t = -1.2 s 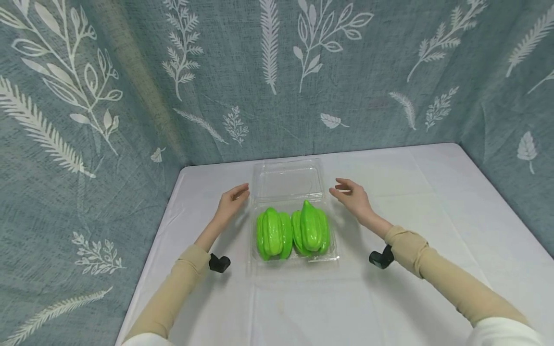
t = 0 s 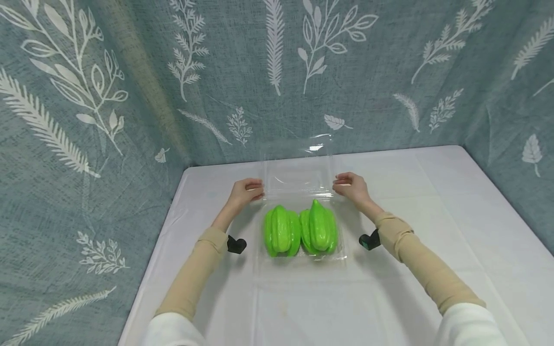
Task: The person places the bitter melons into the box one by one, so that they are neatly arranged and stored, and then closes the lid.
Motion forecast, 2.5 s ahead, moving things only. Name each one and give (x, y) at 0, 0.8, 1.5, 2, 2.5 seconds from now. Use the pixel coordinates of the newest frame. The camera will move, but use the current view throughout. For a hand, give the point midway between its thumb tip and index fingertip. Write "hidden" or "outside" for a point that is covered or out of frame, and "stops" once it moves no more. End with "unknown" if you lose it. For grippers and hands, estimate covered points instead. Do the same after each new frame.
clear plastic clamshell box of green melons: (300, 210) (306, 216) (305, 218) (314, 193) (316, 193)
left hand: (252, 185) (252, 189) (252, 238) (266, 212) (269, 216)
right hand: (323, 182) (333, 192) (333, 196) (344, 181) (340, 214)

